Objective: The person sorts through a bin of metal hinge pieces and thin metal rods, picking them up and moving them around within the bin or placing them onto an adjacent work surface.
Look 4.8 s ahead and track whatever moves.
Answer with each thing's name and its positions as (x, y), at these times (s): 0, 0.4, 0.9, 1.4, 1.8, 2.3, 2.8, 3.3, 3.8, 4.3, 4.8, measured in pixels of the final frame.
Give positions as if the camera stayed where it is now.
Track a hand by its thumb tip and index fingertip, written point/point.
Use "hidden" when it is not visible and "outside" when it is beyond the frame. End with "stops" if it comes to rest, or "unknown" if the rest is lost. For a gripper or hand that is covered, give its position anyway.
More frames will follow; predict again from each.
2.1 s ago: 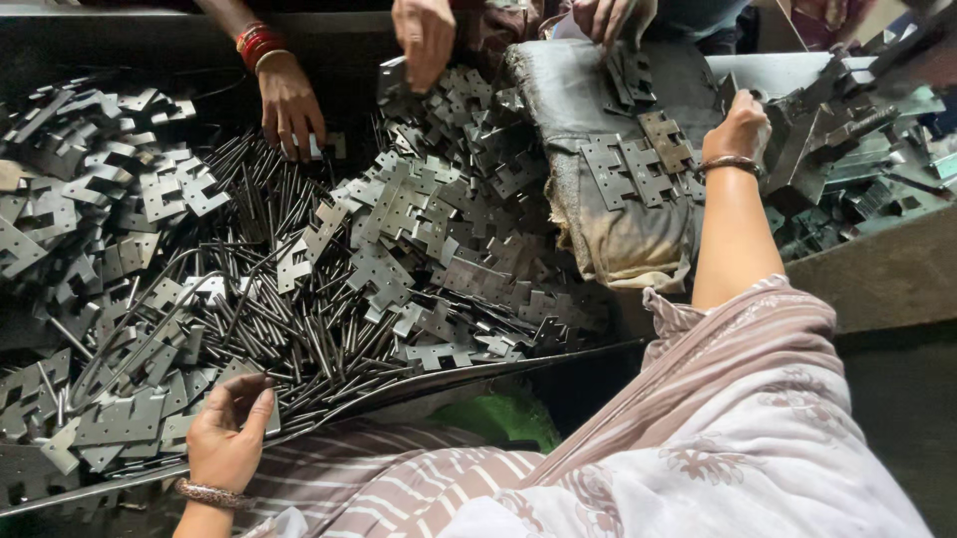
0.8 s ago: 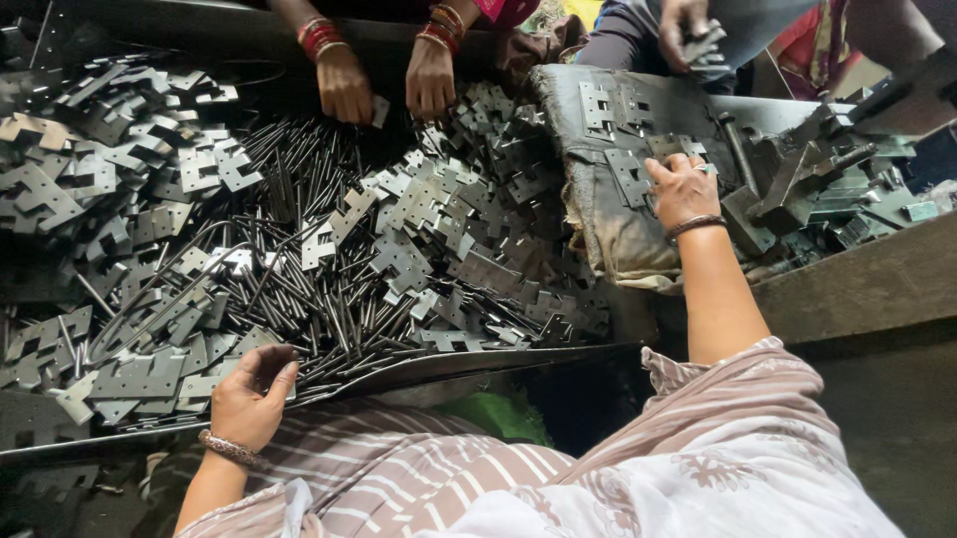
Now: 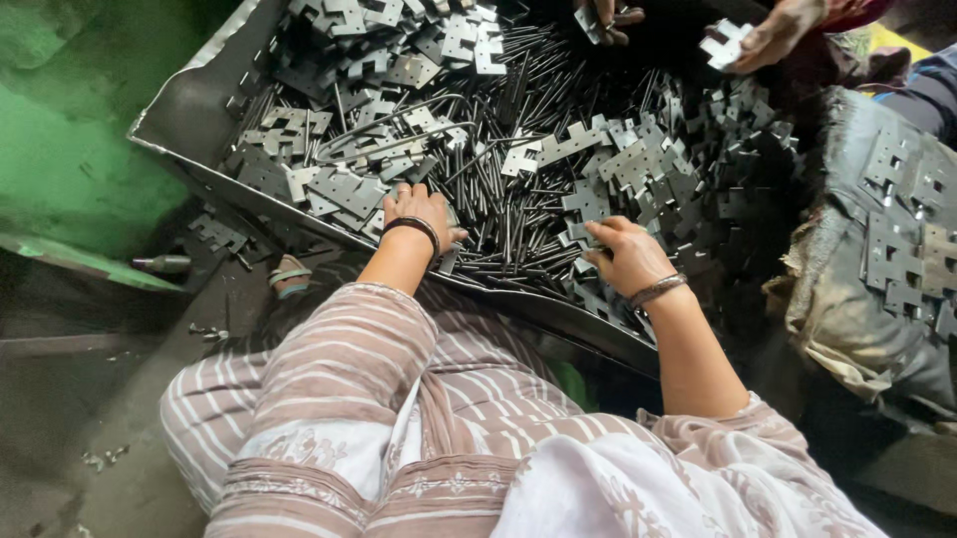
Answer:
notched grey hinge leaf: (598, 239) (599, 174) (615, 230) (623, 230) (627, 233) (589, 229) (581, 243) (570, 256) (555, 260) (568, 237) (565, 232)
perforated steel hinge leaf: (419, 206) (417, 200) (413, 189) (472, 188) (505, 252) (494, 245) (568, 217) (567, 252) (566, 243) (566, 233) (564, 226)
dark steel hinge leaf: hidden hidden hidden hidden hidden hidden hidden (397, 120) (424, 118) (446, 153) (401, 177)
left hand: (465, 239)/(435, 198) (462, 238)/(438, 195) (419, 195)/(410, 185) (473, 218)/(489, 185) (493, 267)/(496, 250) (512, 225)/(528, 217) (489, 240)/(454, 208) (412, 152)/(410, 139) (431, 145)/(423, 124) (436, 169)/(434, 154) (398, 200)/(406, 187)
right hand: (586, 259)/(587, 226) (596, 230)/(573, 179) (612, 238)/(625, 211) (622, 242)/(622, 213) (632, 240)/(629, 218) (588, 256)/(603, 196) (589, 252)/(593, 209) (590, 287)/(584, 247) (575, 290)/(569, 250) (586, 285)/(586, 234) (581, 279)/(583, 228)

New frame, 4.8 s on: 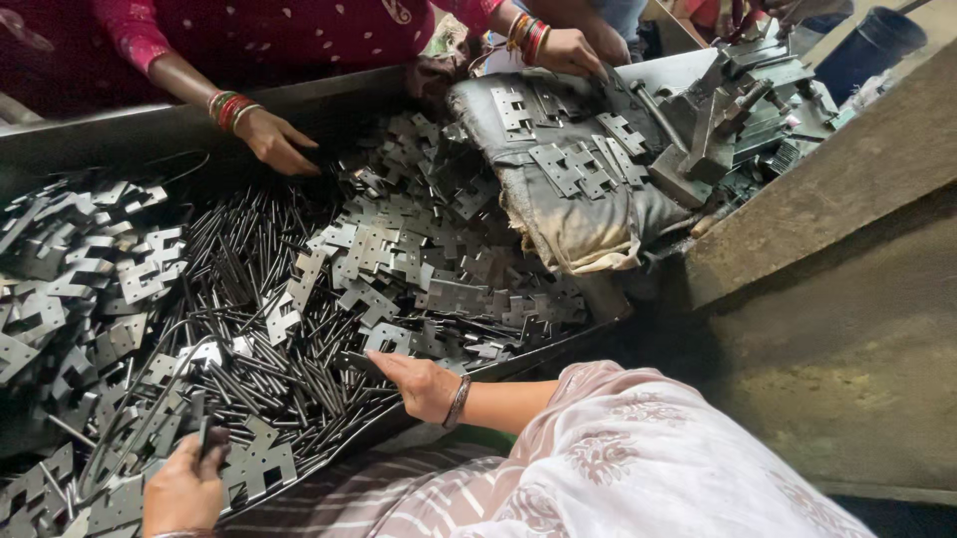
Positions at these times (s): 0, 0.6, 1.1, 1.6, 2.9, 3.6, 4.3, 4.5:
dark steel hinge leaf: (200, 430) (234, 435) (218, 438) (222, 434) (226, 432) (229, 428) stops

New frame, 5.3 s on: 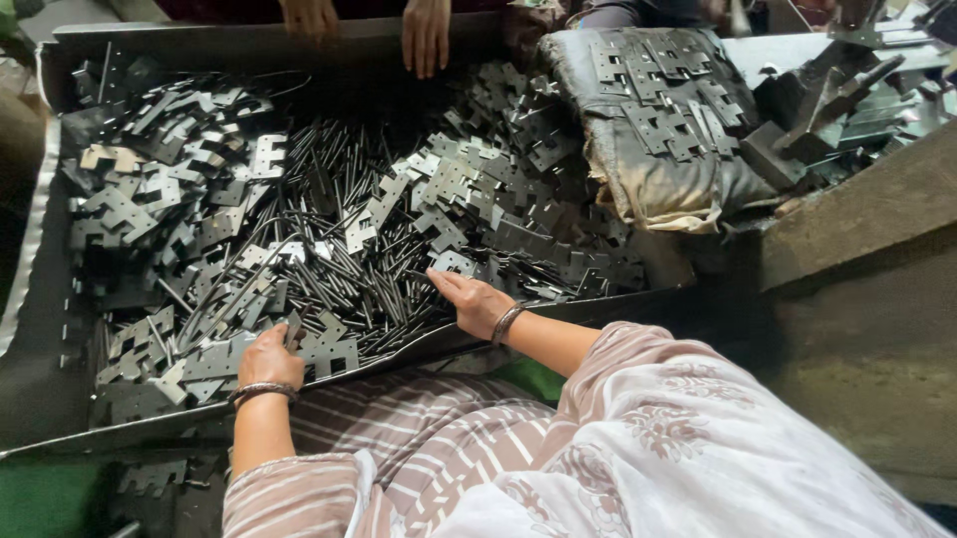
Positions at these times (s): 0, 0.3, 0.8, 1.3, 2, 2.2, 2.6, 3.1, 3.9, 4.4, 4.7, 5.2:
notched grey hinge leaf: (420, 276) (421, 273) (419, 272) (419, 271) (412, 284) (414, 288) (393, 312) (394, 316) (407, 266) (601, 123) (595, 147) (611, 141)
perforated steel hinge leaf: (417, 275) (416, 272) (414, 270) (415, 270) (408, 283) (410, 287) (389, 311) (388, 315) (402, 264) (599, 119) (594, 139) (607, 140)
dark steel hinge leaf: (292, 330) (288, 330) (283, 330) (282, 328) (283, 332) (284, 332) (277, 333) (288, 332) (272, 339) (271, 344) (275, 339) (280, 338)
left hand: (285, 355)/(282, 325) (282, 354)/(279, 325) (278, 355)/(280, 327) (280, 352)/(278, 327) (273, 360)/(274, 329) (272, 357)/(275, 328) (266, 361)/(272, 336) (277, 358)/(277, 327) (264, 359)/(271, 340) (265, 368)/(262, 340) (269, 365)/(269, 337) (270, 365)/(272, 336)
right hand: (465, 302)/(430, 270) (464, 302)/(429, 268) (462, 300)/(425, 265) (462, 300)/(426, 265) (456, 303)/(419, 275) (456, 302)/(420, 276) (442, 317)/(400, 296) (443, 326)/(399, 303) (460, 279)/(422, 252) (605, 150)/(612, 114) (553, 171)/(566, 143) (481, 253)/(470, 245)

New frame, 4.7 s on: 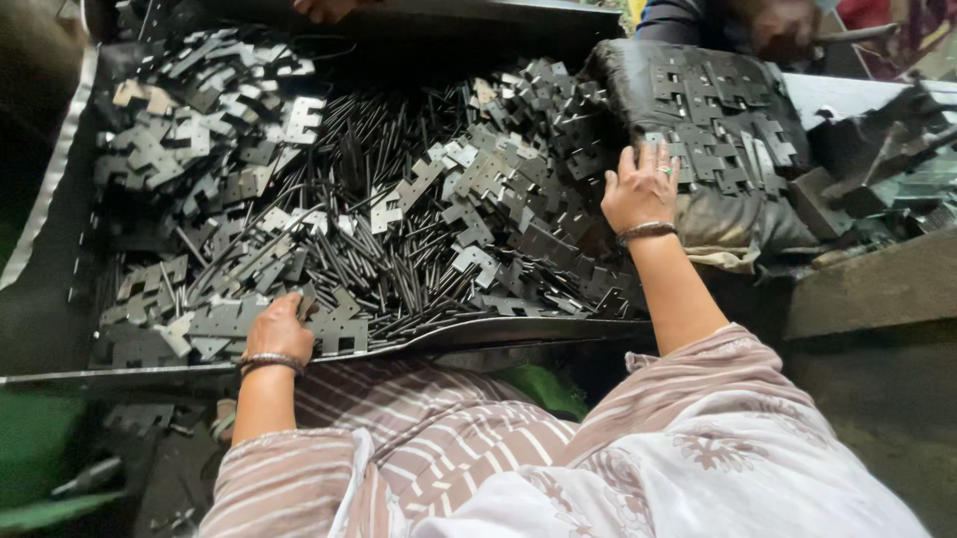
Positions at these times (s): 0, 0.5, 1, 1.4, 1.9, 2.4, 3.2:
dark steel hinge leaf: (307, 302) (312, 302) (334, 304) (352, 300) (441, 229) (757, 79) hidden
tarnished hinge leaf: hidden (512, 252) (496, 220) (364, 295) (454, 245) (763, 89) hidden
left hand: (298, 326)/(301, 299) (299, 326)/(304, 298) (328, 289)/(329, 276) (334, 296)/(370, 285) (391, 297)/(375, 265) (353, 299)/(324, 264) (348, 304)/(321, 274)
right hand: (606, 176)/(624, 150) (519, 248)/(509, 238) (499, 201)/(473, 192) (373, 319)/(353, 270) (475, 238)/(459, 215) (747, 119)/(779, 74) (545, 184)/(534, 163)

